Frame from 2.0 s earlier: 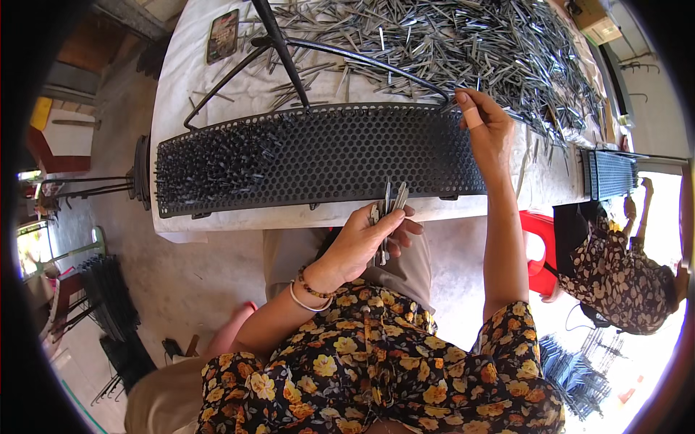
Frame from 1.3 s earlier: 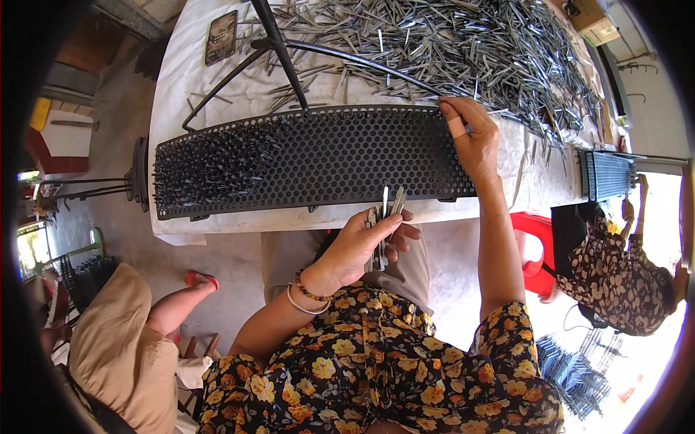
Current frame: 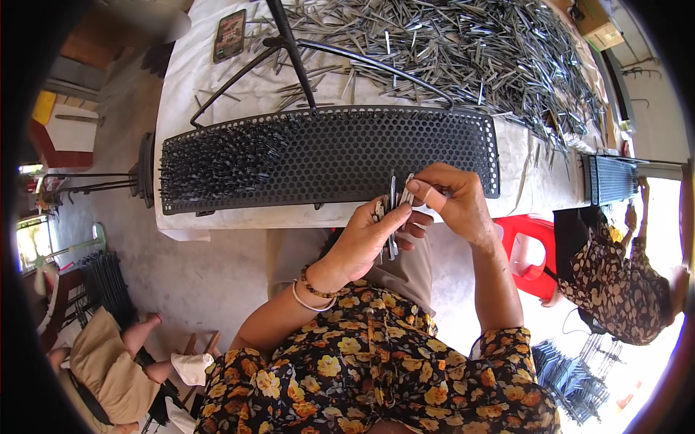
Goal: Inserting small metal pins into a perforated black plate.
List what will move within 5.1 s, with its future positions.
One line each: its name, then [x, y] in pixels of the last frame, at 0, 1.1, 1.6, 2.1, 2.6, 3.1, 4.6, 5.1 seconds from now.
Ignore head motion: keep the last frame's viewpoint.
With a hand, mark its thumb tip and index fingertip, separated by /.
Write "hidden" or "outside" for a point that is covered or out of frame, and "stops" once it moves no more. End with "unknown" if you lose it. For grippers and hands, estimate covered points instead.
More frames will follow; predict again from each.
bundle of small metal pins: [391, 212] [404, 217] [403, 208] [408, 219] [410, 208] [412, 212] stops
left hand: [407, 204]/[418, 208] [416, 213]/[430, 215] [422, 204]/[434, 206] [425, 211]/[436, 217] [426, 200]/[438, 207] [428, 204]/[439, 212] [431, 208]/[441, 214] [431, 211]/[440, 218]
right hand: [416, 183]/[413, 179] [462, 109]/[464, 102] [427, 173]/[421, 174] [469, 111]/[471, 107] [441, 165]/[439, 164] [494, 110]/[491, 106] [486, 110]/[489, 105] [473, 117]/[477, 112]

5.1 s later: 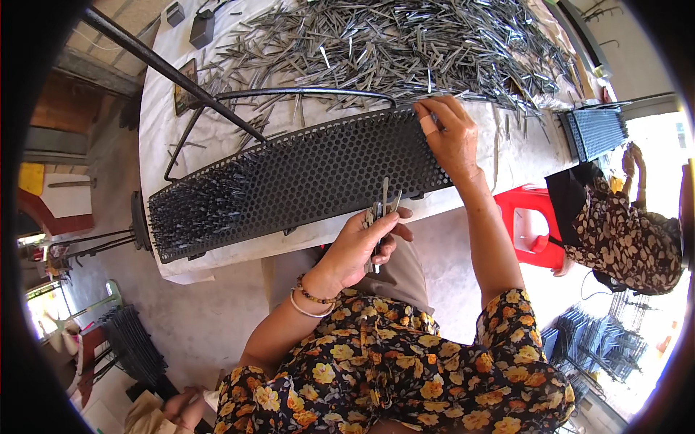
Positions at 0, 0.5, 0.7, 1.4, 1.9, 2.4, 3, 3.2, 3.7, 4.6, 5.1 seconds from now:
bundle of small metal pins: [379, 222] [377, 206] [374, 205] [387, 217] [382, 221] [386, 226] [386, 225] [385, 222] [389, 222] [391, 211] [388, 207]
left hand: [394, 213]/[408, 217] [395, 200]/[409, 203] [388, 198]/[399, 204] [400, 206]/[411, 209] [395, 208]/[407, 213] [404, 212]/[417, 214] [402, 210]/[415, 211] [402, 206]/[416, 204] [409, 215]/[418, 214] [408, 209]/[420, 211] [405, 188]/[422, 192]
right hand: [421, 108]/[424, 101] [397, 170]/[390, 179] [394, 178]/[388, 188] [440, 99]/[442, 87] [432, 109]/[433, 100] [450, 122]/[451, 113] [440, 108]/[441, 99] [436, 116]/[437, 107] [460, 117]/[460, 113] [425, 147]/[427, 144] [441, 150]/[432, 154]

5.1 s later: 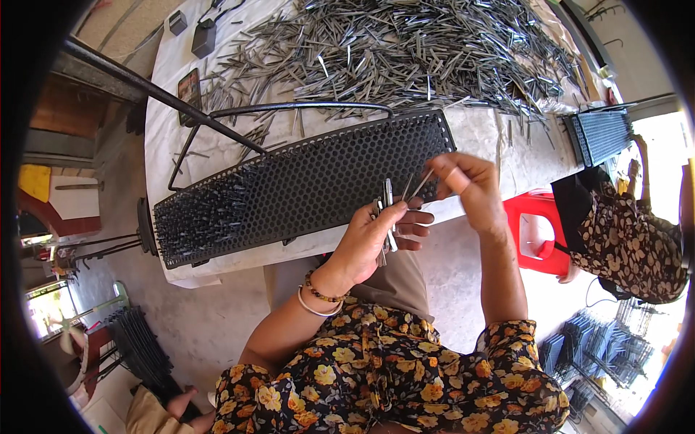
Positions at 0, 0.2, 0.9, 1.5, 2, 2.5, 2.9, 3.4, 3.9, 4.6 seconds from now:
bundle of small metal pins: [386, 219] [397, 238] [396, 230] [355, 239] [324, 252] [320, 250] [304, 243] [302, 236] [318, 247] [308, 245]
small metal pin: [421, 183] [457, 114] hidden hidden hidden hidden hidden hidden hidden hidden
left hand: [402, 201]/[420, 204] [414, 228]/[424, 237] [414, 232]/[421, 240] [373, 230]/[392, 235] [336, 248]/[352, 258] [328, 244]/[344, 248] [312, 237]/[332, 236] [304, 229]/[325, 229] [321, 238]/[340, 237] [311, 235]/[334, 229]
right hand: [439, 161]/[430, 165] [476, 108]/[472, 102] [443, 119]/[444, 112] [391, 194]/[382, 189] [272, 156]/[268, 147] [267, 166]/[260, 155] [302, 213]/[303, 210] [293, 147]/[295, 141] [274, 162]/[273, 150] [304, 169]/[305, 161]

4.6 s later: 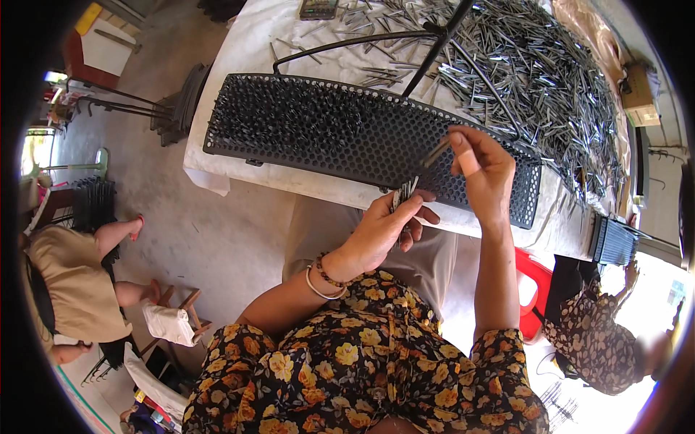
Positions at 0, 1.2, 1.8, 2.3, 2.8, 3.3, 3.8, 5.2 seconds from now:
bundle of small metal pins: [403, 203] [412, 204] [411, 201] [414, 210] [409, 205] [415, 199] [417, 212] [413, 210]
left hand: [418, 196]/[433, 201] [427, 213]/[440, 217] [428, 195]/[443, 201] [431, 202]/[444, 213] [425, 204]/[435, 213] [434, 195]/[447, 203] [431, 205]/[443, 215] [425, 199]/[441, 212]
right hand: [455, 138]/[451, 130] [424, 112]/[429, 104] [435, 172]/[431, 171] [440, 110]/[444, 103] [434, 154]/[438, 145] [446, 176]/[441, 177] [477, 171]/[471, 165] [440, 115]/[444, 105]

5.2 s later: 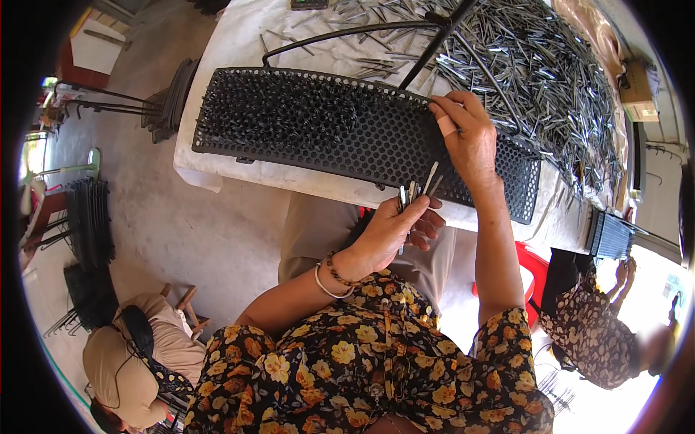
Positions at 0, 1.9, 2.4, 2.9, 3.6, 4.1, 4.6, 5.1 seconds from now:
bundle of small metal pins: [409, 206] [405, 204] [403, 205] [410, 205] [407, 203] [407, 201] [419, 216] [417, 209]
small metal pin: [430, 178] [428, 178] [424, 179] [442, 156] hidden hidden hidden hidden
small metal pin: hidden hidden hidden hidden hidden [432, 196] [472, 107] hidden
left hand: [422, 195]/[438, 209] [420, 195]/[435, 208] [418, 196]/[430, 208] [429, 199]/[442, 205] [425, 194]/[442, 203] [422, 188]/[440, 194] [435, 208]/[448, 216] [432, 204]/[447, 210]
right hand: [438, 108]/[441, 98] [446, 114]/[449, 104] [444, 121]/[449, 111] [449, 143]/[448, 134] [429, 182]/[429, 179] [445, 178]/[442, 175] [480, 112]/[484, 105] [462, 128]/[466, 119]

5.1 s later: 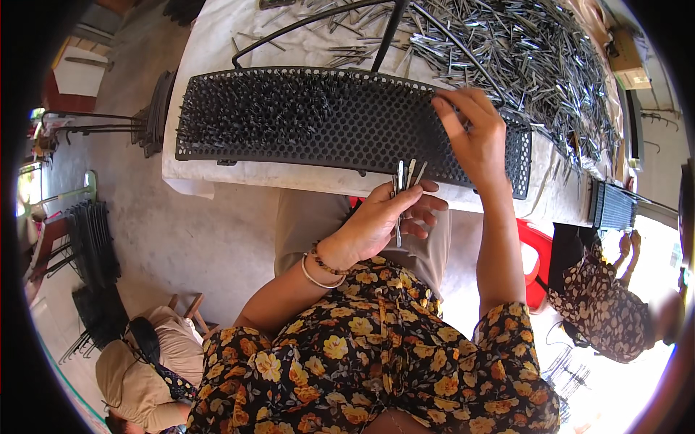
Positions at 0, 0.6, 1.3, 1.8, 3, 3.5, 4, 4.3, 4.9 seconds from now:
bundle of small metal pins: [403, 193] [410, 198] [408, 187] [413, 193] [409, 196] [413, 191] [414, 196] [420, 189] [419, 205]
left hand: [418, 186]/[435, 191] [426, 187]/[439, 194] [424, 184]/[441, 193] [424, 187]/[439, 200] [425, 189]/[436, 197] [426, 183]/[440, 192] [425, 188]/[437, 195] [431, 184]/[445, 188] [430, 197]/[444, 199]
right hand: [440, 104]/[443, 95] [469, 93]/[471, 86] [451, 145]/[445, 139] [461, 98]/[465, 88] [465, 103]/[470, 96] [446, 166]/[441, 162] [471, 104]/[473, 96] [453, 140]/[454, 131] [481, 104]/[487, 95]

